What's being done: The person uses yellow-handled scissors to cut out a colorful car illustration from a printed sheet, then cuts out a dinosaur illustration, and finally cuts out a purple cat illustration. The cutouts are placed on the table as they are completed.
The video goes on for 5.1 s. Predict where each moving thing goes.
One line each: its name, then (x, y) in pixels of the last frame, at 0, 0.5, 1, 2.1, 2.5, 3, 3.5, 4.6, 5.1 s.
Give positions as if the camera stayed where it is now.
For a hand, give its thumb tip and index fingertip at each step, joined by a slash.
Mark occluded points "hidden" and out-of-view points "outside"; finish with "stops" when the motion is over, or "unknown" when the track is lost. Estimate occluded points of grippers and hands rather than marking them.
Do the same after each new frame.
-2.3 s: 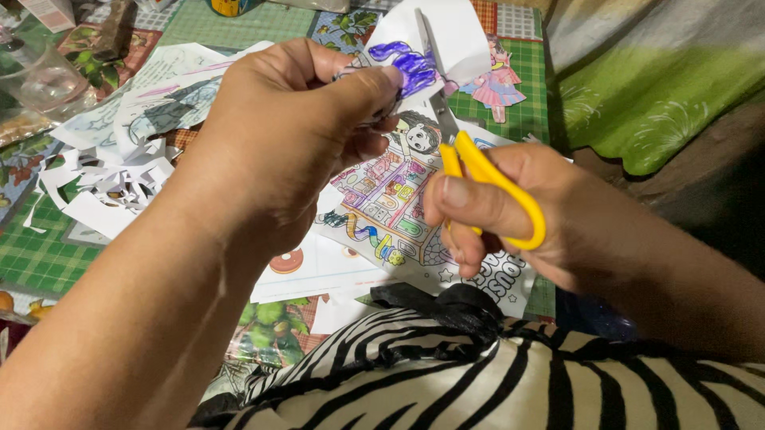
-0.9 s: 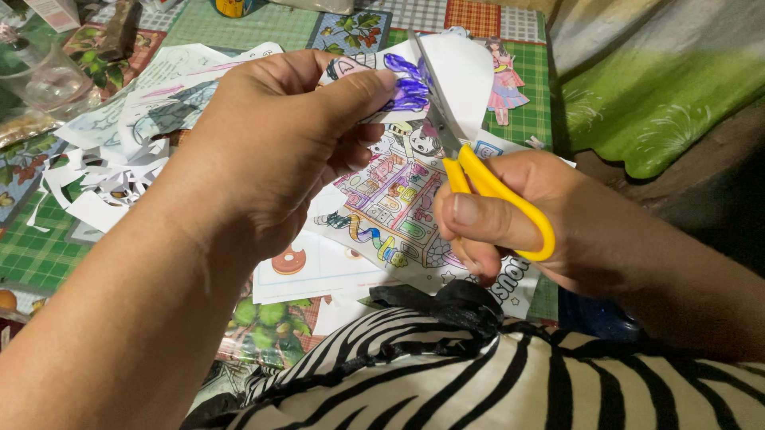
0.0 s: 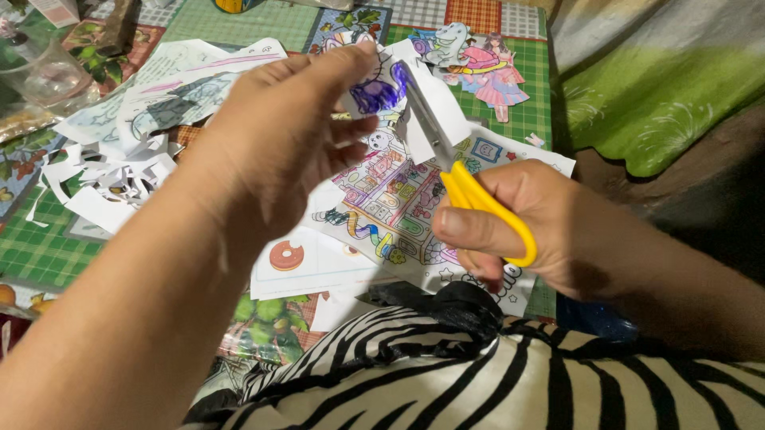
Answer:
yellow-handled scissors: (453, 171) (426, 178) (432, 185) (437, 163) (435, 165) (422, 168) (429, 161) (422, 167) (400, 161)
purple cat paper cutout: (371, 79) (370, 102) (371, 75) (386, 64) (381, 67) (380, 92) (388, 108) (333, 96) (339, 81)
white paper offcut: (438, 115) (434, 133) (402, 132) (395, 142) (390, 145) (425, 109) (431, 121) hidden hidden
left hand: (368, 68)/(365, 84) (388, 122)/(381, 129) (345, 88)/(317, 66) (348, 71)/(336, 63) (348, 73)/(342, 71) (397, 120)/(378, 126) (405, 141)/(385, 150) (325, 92)/(313, 116) (333, 76)/(329, 105)
right hand: (445, 220)/(461, 251) (404, 218)/(426, 255) (425, 228)/(422, 261) (440, 206)/(435, 244) (435, 207)/(435, 243) (400, 210)/(427, 258) (411, 197)/(422, 240) (421, 196)/(401, 232) (393, 188)/(379, 233)

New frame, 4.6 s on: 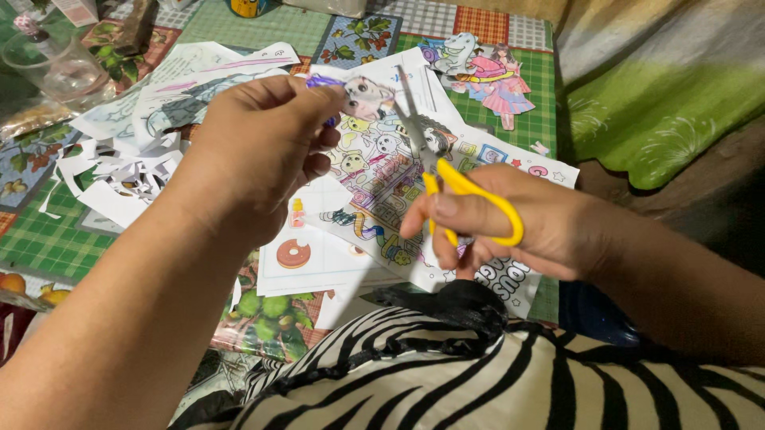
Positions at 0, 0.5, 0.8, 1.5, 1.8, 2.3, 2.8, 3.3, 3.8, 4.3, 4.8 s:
yellow-handled scissors: (434, 168) (413, 161) (418, 162) (422, 159) (428, 155) (431, 159) (426, 159) (435, 146) (436, 144) stops
purple cat paper cutout: (349, 96) (356, 80) (359, 81) (364, 84) (373, 98) (374, 101) (371, 99) (346, 84) (349, 85) (351, 86) (353, 67)
left hand: (341, 91)/(328, 114) (350, 76)/(345, 104) (352, 77)/(344, 107) (353, 87)/(353, 104) (363, 104)/(363, 121) (359, 104)/(359, 123) (354, 109)/(354, 123) (333, 80)/(331, 95) (336, 82)/(334, 97) (339, 81)/(339, 96) (362, 80)/(356, 79)
right hand: (433, 197)/(410, 232) (407, 187)/(389, 232) (416, 188)/(393, 233) (425, 192)/(406, 231) (429, 186)/(417, 230) (432, 194)/(426, 235) (407, 196)/(418, 236) (455, 170)/(425, 223) (456, 178)/(433, 222) (452, 193)/(446, 225) (445, 187)/(461, 226)

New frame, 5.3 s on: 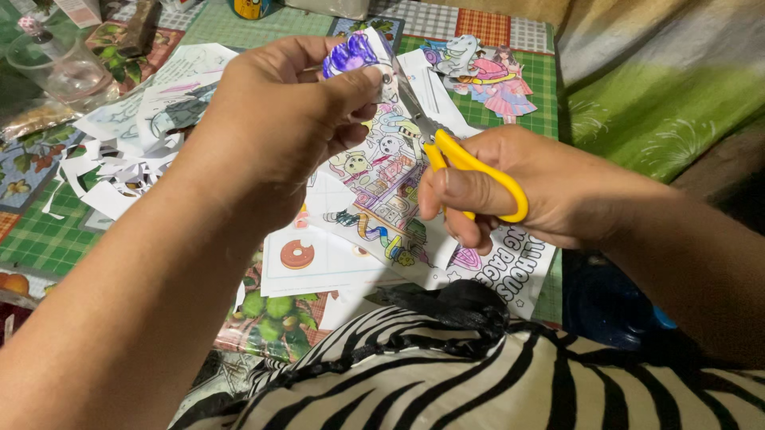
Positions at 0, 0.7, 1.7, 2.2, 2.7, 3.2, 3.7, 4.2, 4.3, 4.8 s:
yellow-handled scissors: (435, 140) (451, 147) (418, 136) (411, 140) (417, 127) (448, 135) (440, 184) (442, 171) (464, 119) (521, 49)
purple cat paper cutout: (363, 68) (360, 70) (366, 64) (368, 65) (376, 72) (356, 73) (353, 114) (335, 130) (331, 124) (461, 89)
left hand: (375, 73)/(363, 72) (367, 86)/(354, 76) (353, 49)/(341, 63) (347, 48)/(344, 61) (359, 52)/(353, 65) (345, 52)/(345, 72) (346, 95)/(340, 109) (334, 137)/(330, 145) (339, 134)/(339, 144) (420, 195)/(409, 195)
right hand: (442, 187)/(436, 221) (467, 201)/(472, 233) (424, 174)/(417, 217) (402, 174)/(403, 217) (407, 166)/(411, 207) (463, 187)/(468, 225) (430, 238)/(449, 232) (404, 202)/(415, 214) (417, 152)/(414, 163) (492, 82)/(494, 72)

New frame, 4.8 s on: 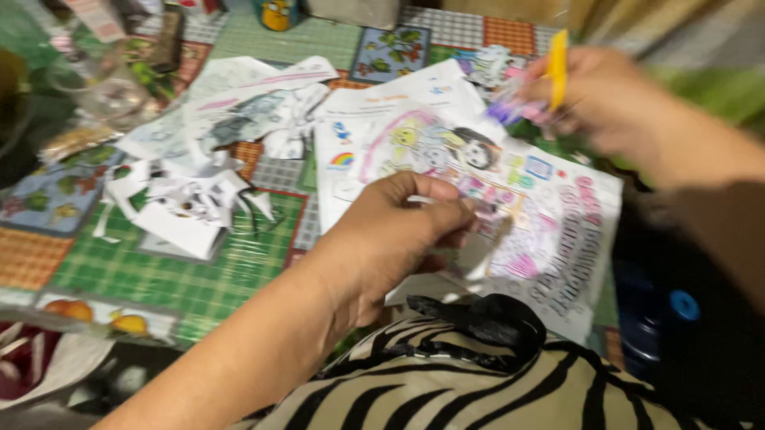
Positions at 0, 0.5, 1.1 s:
yellow-handled scissors: (558, 57) (442, 212) (443, 223)
purple cat paper cutout: (508, 102) (515, 70) (515, 70)
white paper offcut: (475, 256) (565, 208) (698, 138)
left hand: (468, 207)/(454, 206) (424, 168)/(433, 181) (478, 189)/(449, 221)
right hand: (528, 91)/(529, 80) (435, 247)/(452, 189) (568, 155)/(562, 168)

